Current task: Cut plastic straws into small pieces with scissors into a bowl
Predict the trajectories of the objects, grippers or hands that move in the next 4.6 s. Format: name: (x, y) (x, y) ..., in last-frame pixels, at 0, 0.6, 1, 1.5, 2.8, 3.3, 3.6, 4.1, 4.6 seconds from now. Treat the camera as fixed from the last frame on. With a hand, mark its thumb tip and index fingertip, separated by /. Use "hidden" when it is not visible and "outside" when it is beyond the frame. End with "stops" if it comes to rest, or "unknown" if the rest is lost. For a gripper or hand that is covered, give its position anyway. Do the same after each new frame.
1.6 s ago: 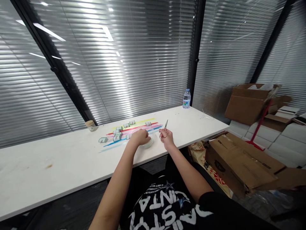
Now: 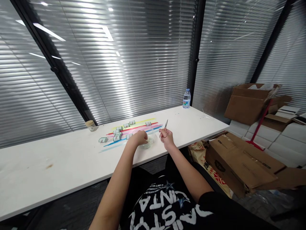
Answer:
small metal scissors: (165, 129) (165, 129) (165, 129) (165, 129) (165, 129) (165, 129) (166, 129) (168, 129) (176, 130)
clear plastic bowl: (147, 141) (147, 141) (147, 141) (147, 141) (145, 141) (146, 139) (149, 139) (153, 135) (160, 127)
left hand: (145, 143)/(147, 141) (144, 141)/(147, 141) (145, 139)/(148, 140) (146, 139)/(148, 137) (147, 147)/(125, 130) (147, 143)/(129, 133) (152, 146)/(141, 134) (137, 145)/(134, 137) (134, 145)/(135, 143)
right hand: (160, 130)/(161, 132) (160, 130)/(161, 133) (160, 129)/(161, 133) (160, 130)/(161, 133) (160, 130)/(162, 133) (160, 130)/(162, 133) (161, 128)/(162, 132) (162, 131)/(164, 131) (169, 129)/(172, 132)

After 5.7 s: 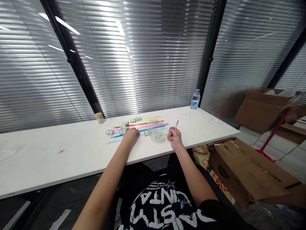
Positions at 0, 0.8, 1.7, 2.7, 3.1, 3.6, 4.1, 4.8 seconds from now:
small metal scissors: (175, 128) (169, 128) stops
clear plastic bowl: (158, 132) (155, 138) (138, 131) (139, 136) (142, 137) (147, 139) (146, 140) (142, 135)
left hand: (137, 133)/(140, 136) (151, 132)/(151, 133) (138, 137)/(131, 131) (142, 143)/(129, 127) (144, 144)/(132, 129) (146, 146)/(136, 131) (146, 148)/(135, 130) (138, 143)/(127, 131)
right hand: (169, 130)/(171, 130) (164, 134)/(165, 132) (167, 127)/(168, 131) stops

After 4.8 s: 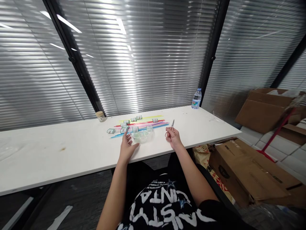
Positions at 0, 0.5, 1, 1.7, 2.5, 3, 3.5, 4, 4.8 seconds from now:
small metal scissors: (172, 128) (171, 125) (170, 124) (169, 124) (175, 122) (176, 122) (184, 124) (195, 126) (158, 136)
clear plastic bowl: (142, 134) (142, 134) (148, 137) stops
long blue plastic straw: hidden hidden hidden hidden hidden (146, 130) (145, 128) (144, 124) (112, 149)
left hand: (139, 142)/(127, 130) (143, 141)/(127, 129) (134, 132)/(134, 126) (138, 134)/(139, 131) (139, 133)/(141, 130) (141, 131)/(143, 132) (141, 131)/(142, 131) (125, 130)/(127, 126) (131, 135)/(131, 144)

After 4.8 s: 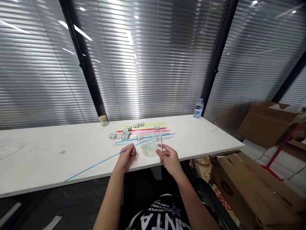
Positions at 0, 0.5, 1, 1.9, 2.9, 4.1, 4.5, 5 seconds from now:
small metal scissors: (162, 145) (164, 146) (161, 148) (158, 150) stops
left hand: (134, 143)/(133, 152) (136, 144)/(134, 152) (140, 150)/(137, 156) (138, 146)/(136, 153) stops
right hand: (157, 149)/(157, 146) (160, 152)/(166, 154) unknown

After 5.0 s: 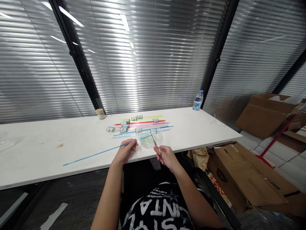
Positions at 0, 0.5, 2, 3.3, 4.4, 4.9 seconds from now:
left hand: (137, 139)/(137, 146) (137, 140)/(137, 146) (134, 138)/(128, 146) stops

